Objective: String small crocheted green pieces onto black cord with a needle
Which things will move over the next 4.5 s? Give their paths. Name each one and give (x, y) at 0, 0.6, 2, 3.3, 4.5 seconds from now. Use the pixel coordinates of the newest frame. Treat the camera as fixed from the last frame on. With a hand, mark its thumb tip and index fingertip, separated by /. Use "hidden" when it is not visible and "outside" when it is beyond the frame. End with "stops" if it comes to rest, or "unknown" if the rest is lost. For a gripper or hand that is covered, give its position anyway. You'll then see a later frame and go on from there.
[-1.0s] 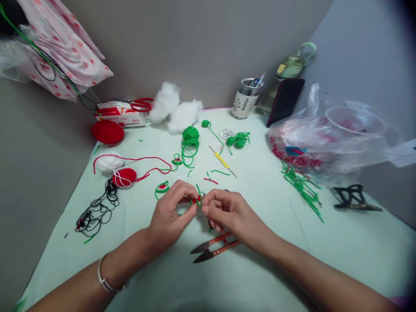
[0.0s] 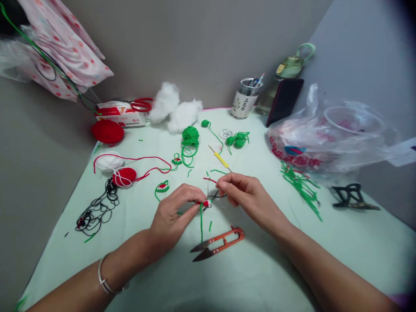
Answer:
small green crocheted piece with red and white mouth: (205, 205) (205, 200) (200, 194) stops
length of black cord: (215, 196) (246, 178) (218, 188) (218, 189) (229, 186)
thin metal sewing needle: (209, 186) (301, 145) (211, 197) (212, 199) (205, 197)
left hand: (200, 203)/(208, 205) (206, 201)/(202, 199) (200, 194)/(198, 187) (204, 196)/(199, 192) (204, 197)/(197, 193)
right hand: (215, 186)/(216, 194) (305, 140)/(306, 144) (220, 200)/(215, 206) (219, 201)/(214, 207) (210, 201)/(206, 199)

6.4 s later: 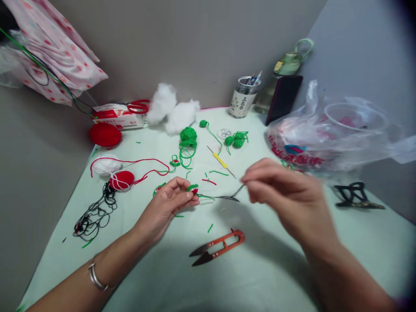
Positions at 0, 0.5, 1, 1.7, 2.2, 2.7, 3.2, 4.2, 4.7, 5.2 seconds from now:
small green crocheted piece with red and white mouth: (193, 190) (199, 196) (199, 198) (199, 195) (200, 199) (199, 200) (206, 202) (198, 197) (198, 197) (203, 205)
length of black cord: (229, 197) (212, 211) (210, 213) (212, 211) (209, 213) (210, 216) (211, 219) (207, 206) (206, 207) (210, 212)
thin metal sewing needle: (241, 186) (206, 202) (206, 203) (206, 203) (206, 204) (204, 204) (206, 195) (205, 204) stops
left hand: (195, 193)/(189, 188) (200, 195)/(192, 194) (201, 198)/(192, 199) (199, 194)/(194, 193) (201, 199)/(193, 199) (200, 206)/(196, 208) (204, 202)/(200, 201) (198, 197)/(192, 196) (198, 198)/(193, 196) (203, 207)/(197, 206)
right hand: (247, 180)/(243, 182) (215, 204)/(210, 207) (214, 205)/(210, 210) (215, 206)/(210, 211) (215, 206)/(210, 212) (210, 208)/(206, 215) (210, 195)/(211, 208) (214, 216)/(218, 226) (213, 216)/(217, 226) (214, 213)/(220, 225)

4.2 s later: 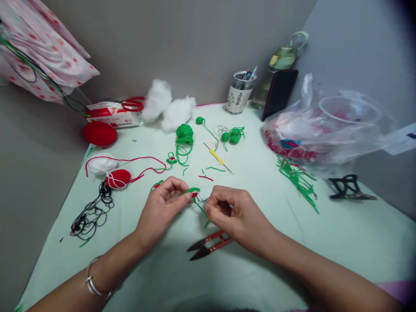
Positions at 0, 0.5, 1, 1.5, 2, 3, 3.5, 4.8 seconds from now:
small green crocheted piece with red and white mouth: (194, 192) (195, 193) (200, 201) (205, 207) (206, 207) (199, 204) (200, 198) (202, 195)
length of black cord: (203, 201) (202, 202) (206, 207) (210, 213) (229, 190) (206, 210) hidden (211, 203)
thin metal sewing needle: (202, 199) (201, 200) (201, 201) (203, 201) (249, 163) (204, 190) (205, 187) (206, 185)
left hand: (194, 193)/(188, 192) (194, 193)/(190, 192) (199, 202)/(193, 201) (198, 208)/(206, 209) (203, 203)/(202, 205) (201, 198)/(193, 198) (194, 204)/(199, 203) (188, 184)/(186, 192)
right hand: (210, 211)/(214, 220) (209, 211)/(213, 221) (210, 208)/(217, 219) (208, 200)/(204, 205) (251, 152)/(255, 161) (203, 204)/(204, 212) (203, 203)/(207, 207) (207, 197)/(209, 201)

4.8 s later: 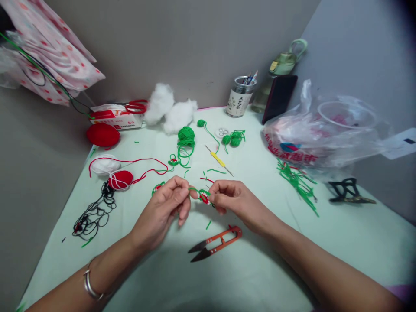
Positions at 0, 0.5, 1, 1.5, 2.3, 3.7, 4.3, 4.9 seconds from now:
small green crocheted piece with red and white mouth: (203, 197) (200, 198) (201, 198) (200, 200) (199, 194) (203, 197) (201, 195) (203, 210)
length of black cord: (213, 205) (216, 203) (219, 201) (218, 199) (206, 201) (206, 205) (203, 206) (209, 222)
thin metal sewing needle: (207, 186) (208, 197) (209, 199) (211, 193) (208, 195) (210, 198) (207, 197) (203, 208)
left hand: (191, 186)/(188, 193) (197, 192)/(197, 198) (199, 199)/(195, 199) (199, 201)/(193, 203) (197, 195)/(193, 198) (198, 197)/(198, 197) (198, 196)/(196, 197) (208, 212)/(201, 215)
right hand: (209, 199)/(211, 202) (208, 204)/(205, 196) (209, 203)/(208, 203) (218, 189)/(216, 197) (218, 192)/(212, 196) (213, 197)/(215, 204) (213, 198)/(206, 193) (207, 208)/(205, 216)

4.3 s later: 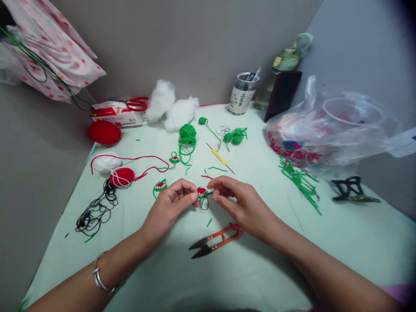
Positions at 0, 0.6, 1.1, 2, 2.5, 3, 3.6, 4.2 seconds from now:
small green crocheted piece with red and white mouth: (202, 192) (204, 208) (194, 193) (203, 190) (195, 193) (191, 183) (200, 191) (204, 193)
length of black cord: (204, 204) (209, 219) (207, 205) (204, 183) (232, 172) (246, 171) (210, 177) (212, 176)
thin metal sewing needle: (208, 194) (204, 205) (207, 199) (211, 188) (272, 143) (318, 139) hidden hidden
left hand: (199, 193)/(197, 195) (209, 209)/(202, 213) (194, 194)/(187, 198) (193, 187)/(195, 187) (197, 191)/(192, 201) (190, 187)/(185, 196) (199, 198)/(199, 203) (201, 201)/(205, 205)
right hand: (213, 195)/(207, 191) (208, 205)/(206, 213) unknown

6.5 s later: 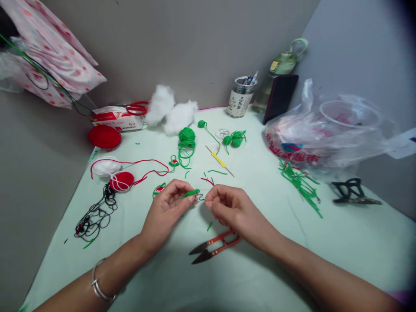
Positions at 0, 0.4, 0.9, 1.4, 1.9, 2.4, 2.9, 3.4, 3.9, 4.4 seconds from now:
small green crocheted piece with red and white mouth: (192, 193) (194, 195) (193, 196) (196, 198) (202, 202) (197, 200) (199, 205) (193, 196) (194, 195) (197, 198)
length of black cord: (202, 197) (202, 197) (201, 200) (212, 184) (211, 181) (203, 210) (209, 181) (228, 199) (214, 201) (205, 202)
thin metal sewing needle: (204, 191) (204, 199) (202, 204) (198, 204) (204, 197) (201, 202) hidden hidden hidden (207, 198)
left hand: (196, 195)/(192, 193) (197, 198)/(193, 196) (196, 198)/(192, 196) (190, 199)/(196, 199) (193, 203)/(201, 207) (200, 200)/(199, 195) (206, 208)/(203, 204) (196, 196)/(191, 194) (196, 194)/(189, 192) (198, 196)/(195, 194)
right hand: (206, 204)/(209, 208) (203, 201)/(209, 205) (200, 204)/(206, 206) (196, 210)/(202, 214) (208, 199)/(202, 198) (207, 204)/(205, 209) (207, 206)/(204, 211) (263, 171)/(264, 180) unknown

